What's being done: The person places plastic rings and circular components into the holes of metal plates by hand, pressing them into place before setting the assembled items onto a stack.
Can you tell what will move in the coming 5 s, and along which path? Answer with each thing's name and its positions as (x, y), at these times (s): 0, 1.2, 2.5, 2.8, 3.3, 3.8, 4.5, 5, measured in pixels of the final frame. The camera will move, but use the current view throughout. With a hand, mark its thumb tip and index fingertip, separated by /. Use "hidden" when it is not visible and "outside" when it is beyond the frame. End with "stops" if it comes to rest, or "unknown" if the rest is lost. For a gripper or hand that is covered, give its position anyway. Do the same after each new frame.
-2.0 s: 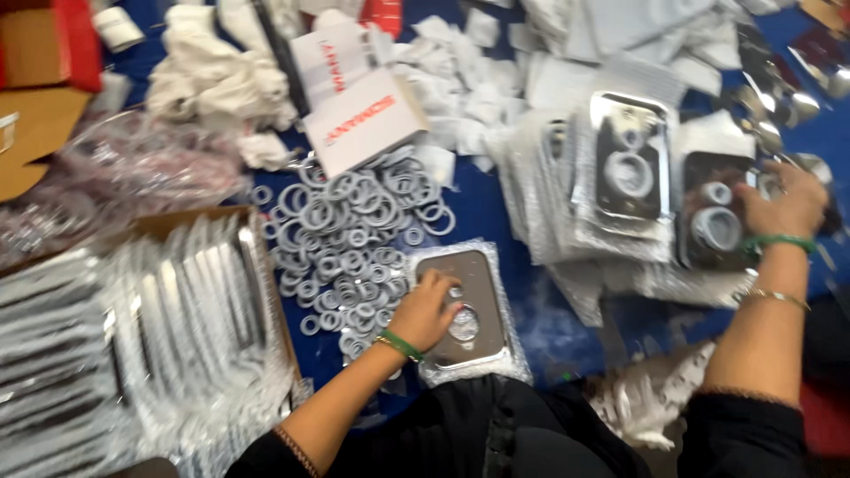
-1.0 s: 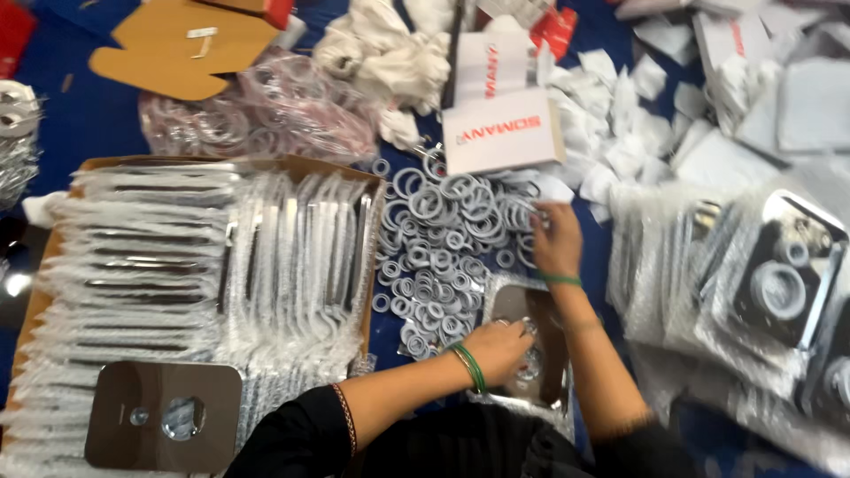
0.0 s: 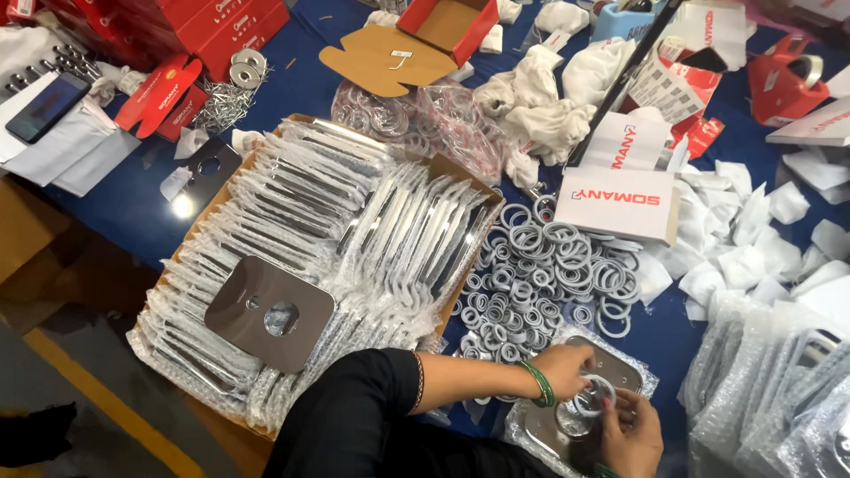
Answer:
large grey plastic ring: (592, 394) (598, 393) (624, 372) (616, 389) (611, 396) stops
left hand: (586, 383)/(587, 370) (579, 388)/(596, 368) (603, 376)/(612, 359) (598, 389)/(603, 375) (598, 385)/(597, 382) (591, 392)/(590, 378) (584, 394)/(588, 380) (580, 401)/(596, 379)
right hand: (605, 398)/(618, 391) (610, 389)/(613, 382) (637, 383)/(643, 378) (625, 399)/(630, 394) (623, 401)/(630, 402) (614, 401)/(621, 403) (612, 414)/(626, 411) (607, 417)/(629, 426)

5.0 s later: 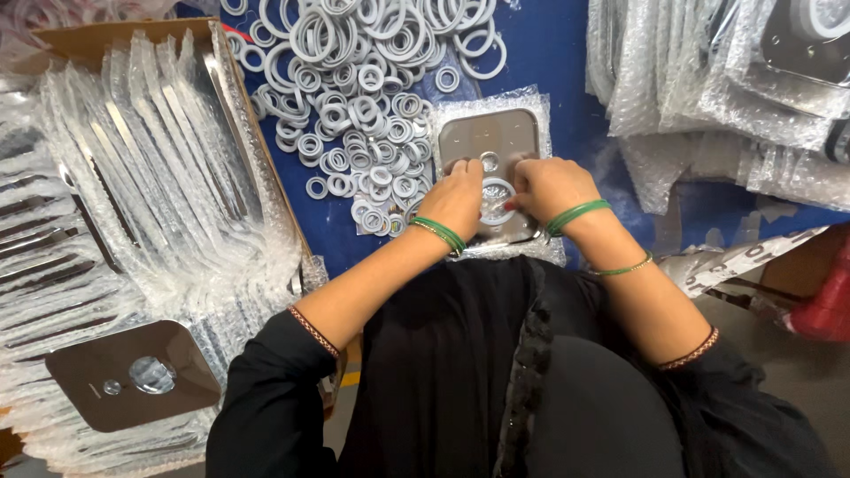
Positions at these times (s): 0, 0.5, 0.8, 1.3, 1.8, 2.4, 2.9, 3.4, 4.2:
small grey plastic ring: hidden hidden hidden hidden hidden hidden hidden (469, 144) (482, 165)
left hand: (476, 209)/(474, 178) (470, 199)/(475, 175) (476, 210)/(478, 173) (480, 211)/(478, 167) (472, 192)/(481, 165) (475, 181)/(482, 172) (398, 122)/(395, 119) (457, 156)/(452, 131) (473, 157)/(464, 153)
right hand: (506, 205)/(528, 196) (506, 208)/(519, 184) (501, 214)/(509, 173) (499, 217)/(509, 181) (497, 214)/(504, 170) (522, 194)/(510, 175) (519, 171)/(534, 171) (531, 162)/(538, 158) (495, 165)/(503, 158)

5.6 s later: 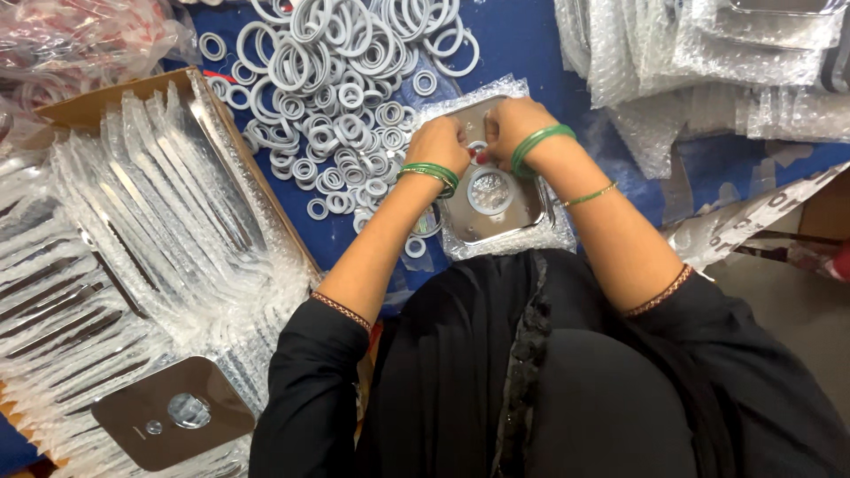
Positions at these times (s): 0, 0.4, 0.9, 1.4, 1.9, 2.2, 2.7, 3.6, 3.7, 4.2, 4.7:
shiny metal plate with two holes on bubble wrap: (483, 170) (483, 170) (483, 170) (483, 170) (483, 170) (492, 173) (534, 178) (508, 214) (523, 179) (517, 152) (498, 144)
large grey plastic ring: (490, 191) (490, 191) (490, 191) (490, 191) (490, 191) (498, 195) (543, 200) (539, 234) (549, 206) (528, 173) (508, 164)
small grey plastic ring: (478, 153) (480, 149) (477, 152) (478, 152) (478, 152) (487, 158) (530, 158) (496, 208) (513, 166) (514, 130) (492, 126)
left hand: (461, 147)/(458, 143) (478, 148)/(456, 145) (466, 155)/(456, 145) (438, 125)/(422, 107) (443, 130)/(437, 115) (455, 126)/(453, 113) (493, 123)/(479, 91) (469, 115)/(527, 116) (452, 105)/(505, 103) (494, 128)/(495, 112) (477, 125)/(476, 112)
right hand: (485, 161)/(498, 152) (483, 149)/(498, 137) (490, 155)/(501, 139) (529, 153)/(541, 137) (540, 152)/(534, 148) (525, 162)/(536, 153) (573, 154)/(576, 109) (557, 159)/(530, 106) (584, 133)/(566, 75) (662, 96)/(651, 73) outside

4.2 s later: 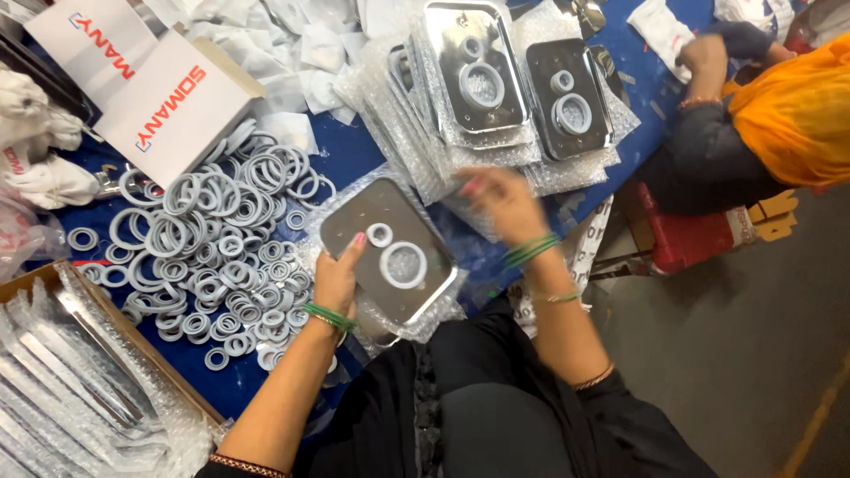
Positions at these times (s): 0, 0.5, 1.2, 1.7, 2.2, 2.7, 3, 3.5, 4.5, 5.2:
shiny metal plate with two holes on bubble wrap: (388, 251) (373, 249) (379, 251) (375, 251) (378, 252) (385, 253) (387, 242) (387, 241) (427, 233) (558, 87)
large grey plastic ring: (402, 264) (387, 261) (393, 264) (390, 264) (392, 265) (397, 268) (399, 259) (399, 253) (439, 247) (564, 101)
small grey plastic ring: (380, 235) (363, 236) (370, 238) (367, 237) (369, 237) (376, 237) (380, 229) (378, 224) (417, 222) (555, 71)
left hand: (362, 238)/(361, 225) (350, 239)/(348, 229) (357, 242)/(355, 231) (354, 242)/(352, 230) (356, 242)/(352, 230) (362, 240)/(364, 234) (365, 233)/(368, 228) (362, 226)/(349, 206) (365, 239)/(361, 196) (364, 231)/(382, 222)
right hand: (470, 188)/(458, 174) (572, 127)/(575, 96) (555, 131)/(567, 94) (569, 141)/(567, 98) (557, 140)/(563, 101) (548, 134)/(564, 101) (549, 120)/(577, 107) (576, 108)/(597, 98) (460, 223)/(458, 175) (581, 82)/(588, 57)

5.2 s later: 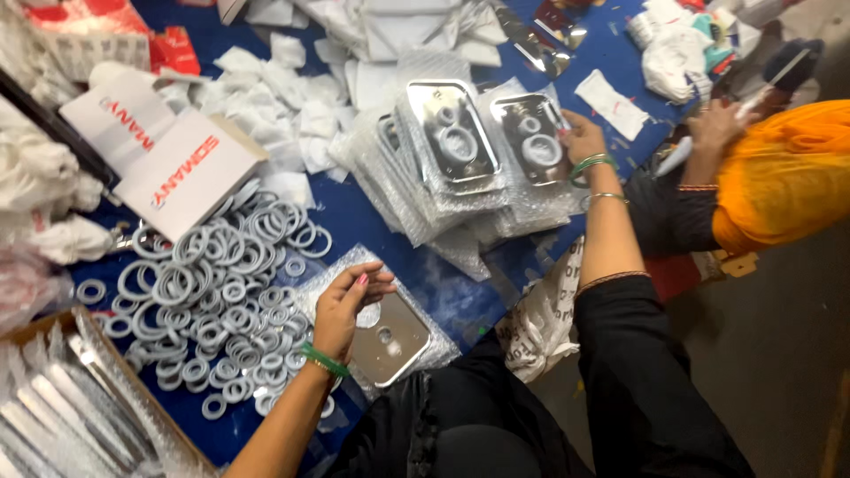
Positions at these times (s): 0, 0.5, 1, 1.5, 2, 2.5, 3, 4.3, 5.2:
shiny metal plate with two holes on bubble wrap: (534, 138) (528, 159) stops
large grey plastic ring: (541, 150) (536, 176) stops
small grey plastic ring: (530, 125) (524, 147) stops
small grey plastic ring: hidden hidden hidden hidden hidden (397, 341) (393, 342) (387, 349) (384, 353)
left hand: (361, 277)/(379, 268) (366, 279)/(382, 272) (351, 286)/(360, 277) (214, 282)/(210, 269) (289, 298)/(276, 285) (383, 347)/(373, 346) (377, 347)/(369, 342) (325, 303)/(312, 297) (274, 308)/(256, 300)
right hand: (555, 132)/(558, 111) (550, 122)/(554, 102) (392, 322)/(383, 309) (288, 338)/(265, 337) (315, 305)/(315, 298) (392, 338)/(395, 336) (385, 337)/(392, 337) (385, 358)/(397, 345) (381, 355)/(391, 346)

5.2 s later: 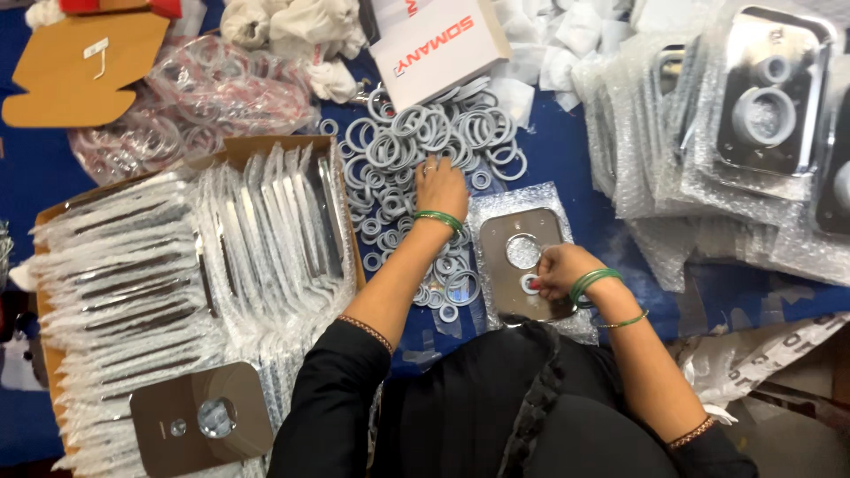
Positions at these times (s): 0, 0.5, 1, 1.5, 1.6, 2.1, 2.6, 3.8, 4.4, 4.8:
large grey plastic ring: hidden hidden hidden (544, 225) (538, 235) (531, 249) (528, 255) (524, 238) (524, 237) (514, 240)
left hand: (462, 191)/(452, 178) (464, 187)/(466, 176) (484, 188)/(481, 179) (538, 248)/(551, 224) (539, 230)/(538, 210) (521, 239)/(516, 232) (515, 243)/(510, 232) (512, 254)/(504, 220) (520, 260)/(509, 218) (496, 253)/(500, 226)
right hand: (530, 282)/(544, 280) (533, 275)/(544, 267) (537, 246)/(539, 245) (555, 227)/(548, 215) (555, 232)/(548, 218) (545, 240)/(548, 231) (539, 239)/(543, 234) (537, 245)/(545, 228) (526, 259)/(542, 222) (524, 266)/(532, 226)

